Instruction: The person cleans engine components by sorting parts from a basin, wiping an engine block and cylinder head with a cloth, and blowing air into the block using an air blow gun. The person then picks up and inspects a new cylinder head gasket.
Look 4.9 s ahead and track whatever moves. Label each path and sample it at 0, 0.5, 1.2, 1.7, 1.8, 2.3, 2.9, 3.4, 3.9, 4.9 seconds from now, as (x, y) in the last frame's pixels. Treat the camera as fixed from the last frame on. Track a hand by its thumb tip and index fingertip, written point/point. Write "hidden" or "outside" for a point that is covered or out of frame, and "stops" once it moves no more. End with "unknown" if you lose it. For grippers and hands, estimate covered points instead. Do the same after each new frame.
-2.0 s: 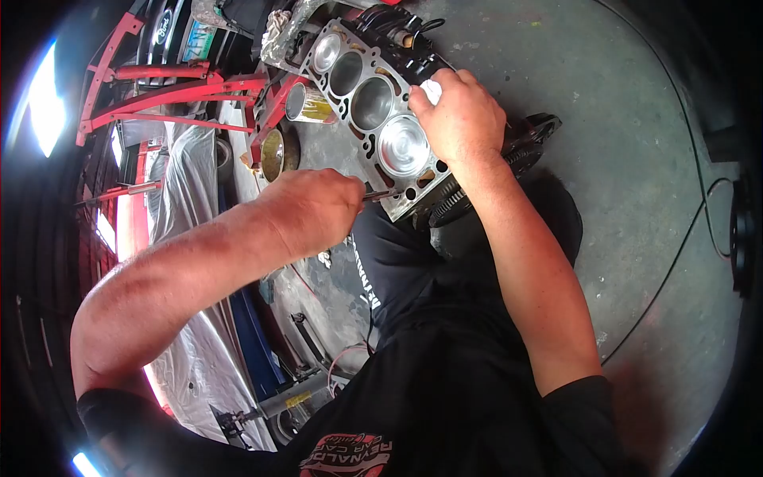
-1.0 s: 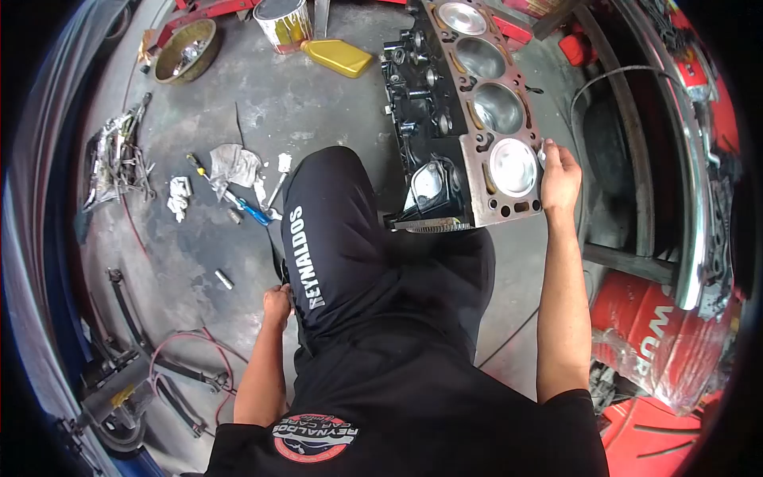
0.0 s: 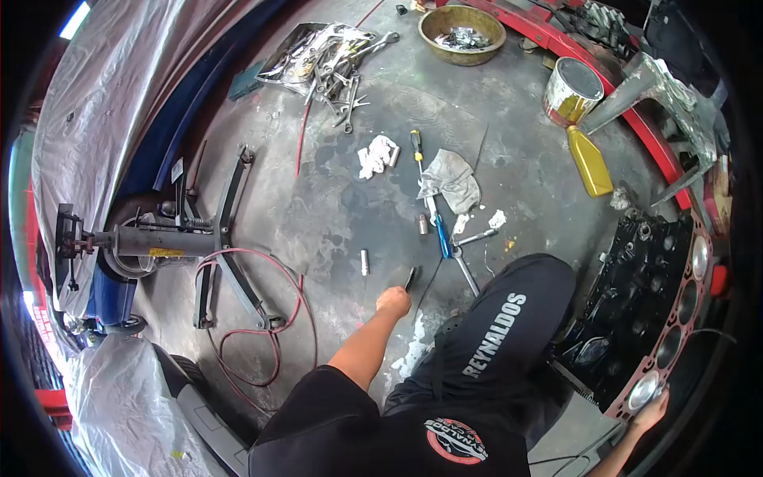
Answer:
silver pliers: (411, 280) (406, 283) (397, 287) (397, 287) (397, 287) (397, 287) (397, 287) (397, 287) (397, 287) hidden
white wiping cloth: (658, 392) (657, 396) (657, 397) (656, 393) (656, 390) (666, 385) (664, 390) hidden hidden (451, 72)
yellow and black screwdriver: (417, 148) (417, 148) (413, 159) (397, 199) (392, 211) (420, 425) (398, 196) stops
large silver combination wrench: hidden hidden hidden hidden hidden hidden hidden hidden (349, 40) (407, 39)
left hand: (407, 295)/(399, 296) (404, 264)/(398, 256) (419, 167)/(417, 163) (398, 194)/(402, 195) (390, 202)/(400, 205) (428, 447)/(434, 429) (407, 193)/(402, 200) (355, 54)/(347, 51) (348, 52)/(345, 49) (415, 112)/(412, 93)
right hand: (665, 390)/(664, 385) (665, 392)/(664, 387) (666, 391)/(660, 389) (665, 387)/(660, 377) (664, 388)/(661, 383) (669, 383)/(675, 380) (671, 390)/(673, 390) (492, 463)/(502, 475) (535, 379)/(535, 390) (465, 57)/(464, 70)

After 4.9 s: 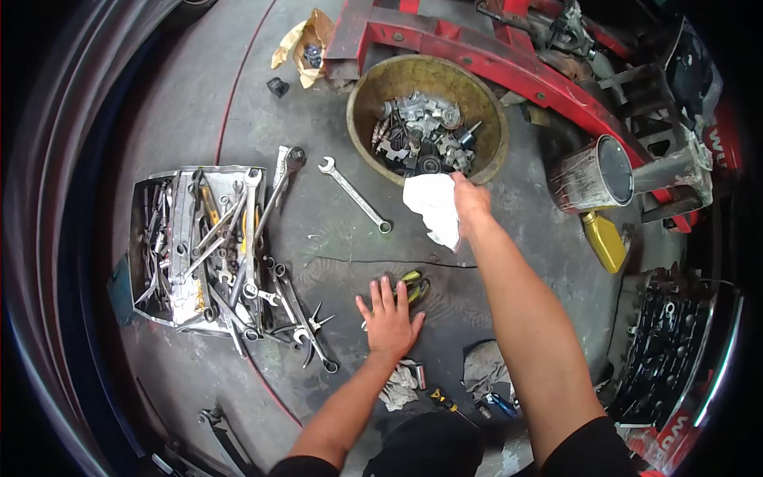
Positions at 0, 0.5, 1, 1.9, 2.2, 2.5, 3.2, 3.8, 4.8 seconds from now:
white wiping cloth: (433, 206) (457, 320) (453, 280) (454, 243) (482, 240) (477, 264) (486, 268) (492, 275) (457, 294)
round yellowish parts basin: (427, 122) (439, 215) stops
flat black metal bracket: hidden hidden hidden (423, 198) (459, 193) (453, 198) (467, 222) (479, 211) (410, 235)
right hand: (450, 173)/(449, 192) (480, 286)/(482, 280) (415, 252)/(419, 230) (433, 215)/(440, 209) (467, 206)/(473, 207) (476, 231)/(484, 211) (491, 225)/(487, 213) (503, 233)/(503, 227) (473, 251)/(468, 225)

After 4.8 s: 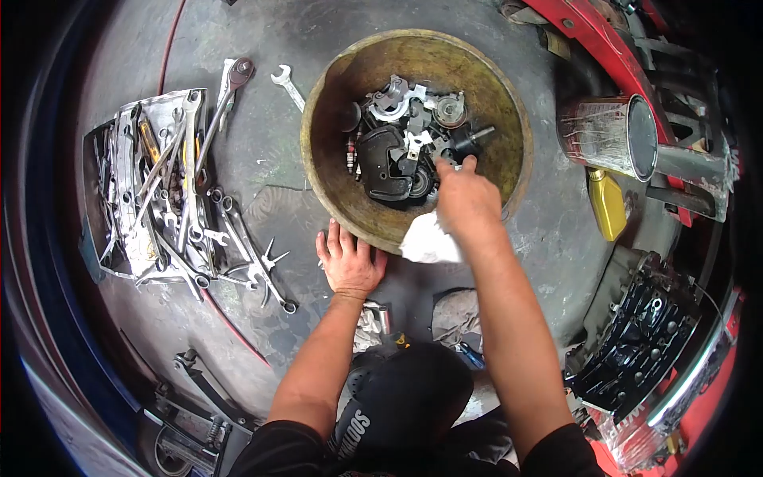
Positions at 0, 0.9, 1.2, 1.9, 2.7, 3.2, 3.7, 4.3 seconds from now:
white wiping cloth: (430, 241) (495, 209) (515, 187) (509, 195) (503, 161) (493, 193) (468, 434) (546, 463)
green and black cutting pliers: hidden hidden hidden hidden hidden hidden (377, 239) (530, 454)
black round part with bolt: (464, 140) (458, 152) (473, 132) (458, 160) (458, 160) (458, 160) (458, 160) hidden
left hand: (380, 248)/(364, 226) (380, 248)/(363, 225) (379, 249)/(363, 226) (380, 248)/(362, 224) (380, 250)/(364, 225) (379, 249)/(364, 223) (373, 253)/(360, 227) (499, 459)/(534, 465)
right hand: (456, 191)/(454, 156) (483, 166)/(486, 153) (497, 136)/(495, 137) (446, 212)/(442, 202) (445, 154)/(414, 128) (447, 193)/(424, 148) (480, 436)/(481, 414) (559, 458)/(566, 448)

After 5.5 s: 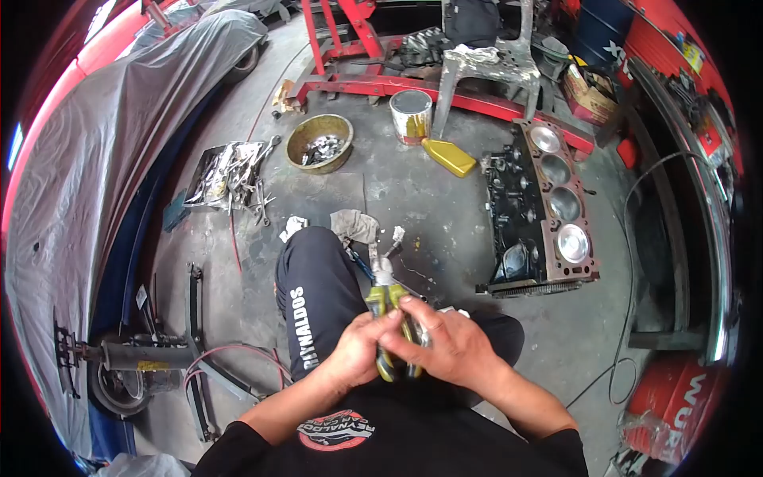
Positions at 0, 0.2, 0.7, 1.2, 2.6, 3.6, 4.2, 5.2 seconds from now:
white wiping cloth: (451, 315) (481, 315) (480, 339) (479, 353) (490, 346) (540, 360) (599, 368) (598, 284)
green and black cutting pliers: (390, 316) (352, 298) (440, 254) (531, 257) (571, 259) (559, 253) (574, 259) (575, 256)
left hand: (393, 309)/(413, 308) (359, 293)/(373, 283) (445, 279)/(441, 244) (502, 260)/(514, 252) (572, 277)/(561, 267) (560, 257)/(550, 267) (581, 260)/(574, 277) (585, 270)/(565, 277)
right hand: (416, 335)/(384, 329) (477, 314)/(481, 280) (507, 292)/(507, 278) (490, 350)/(496, 346) (502, 341)/(506, 339) (552, 369)/(559, 360) (606, 366)/(606, 363) (593, 253)/(575, 263)

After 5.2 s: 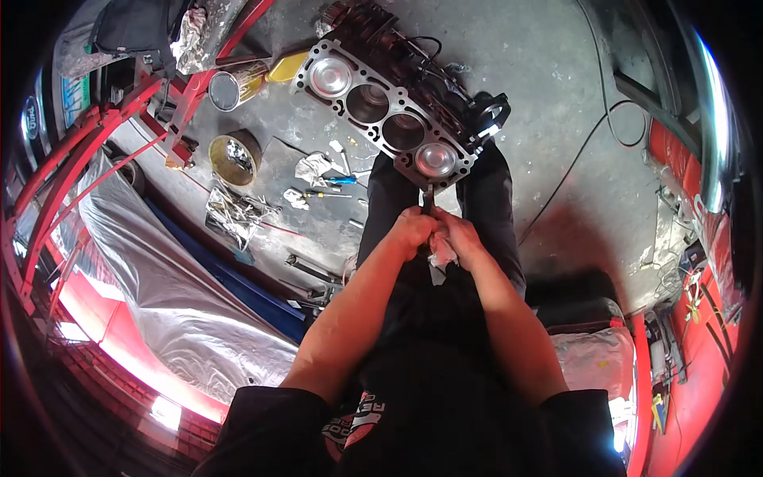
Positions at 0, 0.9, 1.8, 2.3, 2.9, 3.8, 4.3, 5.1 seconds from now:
white wiping cloth: (441, 253) (436, 273) (430, 263) (436, 275) (429, 270) (419, 264) (423, 257) (433, 262)
green and black cutting pliers: (429, 204) (428, 215) (412, 209) (413, 227) (348, 258) (367, 196) (366, 200) (366, 210)
left hand: (438, 224)/(435, 211) (440, 245)/(433, 227) (427, 236)/(423, 220) (417, 264)/(426, 252) (370, 271)/(369, 243) (406, 219)/(415, 199) (401, 227)/(401, 218) (414, 237)/(412, 230)
right hand: (440, 206)/(429, 218) (424, 215)/(416, 232) (417, 203)/(412, 218) (415, 224)/(414, 229) (411, 307)/(417, 293) (413, 238)/(408, 229) (421, 227)/(408, 218) (425, 240)/(412, 224)

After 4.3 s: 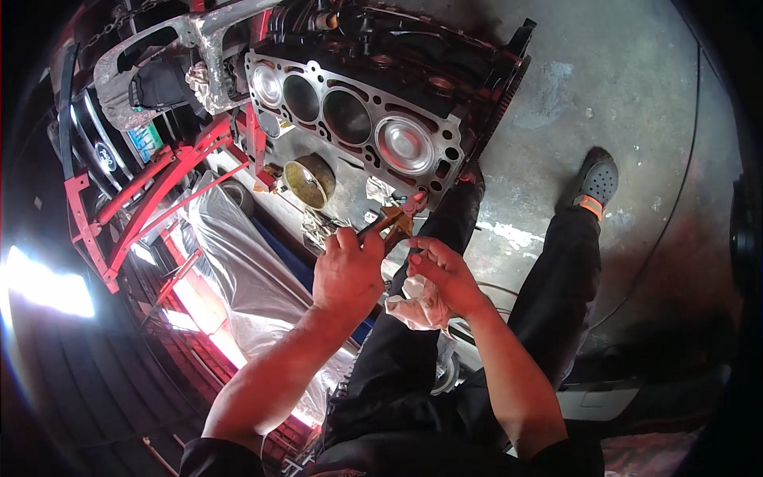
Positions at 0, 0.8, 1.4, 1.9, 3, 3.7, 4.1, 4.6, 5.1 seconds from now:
white wiping cloth: (418, 306) (435, 316) (438, 356) outside outside outside outside outside outside
green and black cutting pliers: (392, 221) (390, 233) (370, 326) (405, 429) (335, 347) stops
small metal dowel sleeve: (422, 197) (413, 201) (429, 319) (438, 474) outside hidden hidden outside outside
left hand: (370, 257)/(369, 243) (376, 275)/(377, 263) (353, 379)/(356, 368) (340, 475)/outside (377, 353)/(373, 338) outside outside outside outside
right hand: (412, 259)/(406, 244) (414, 280)/(413, 253) (447, 315)/(425, 263) outside outside outside outside outside outside

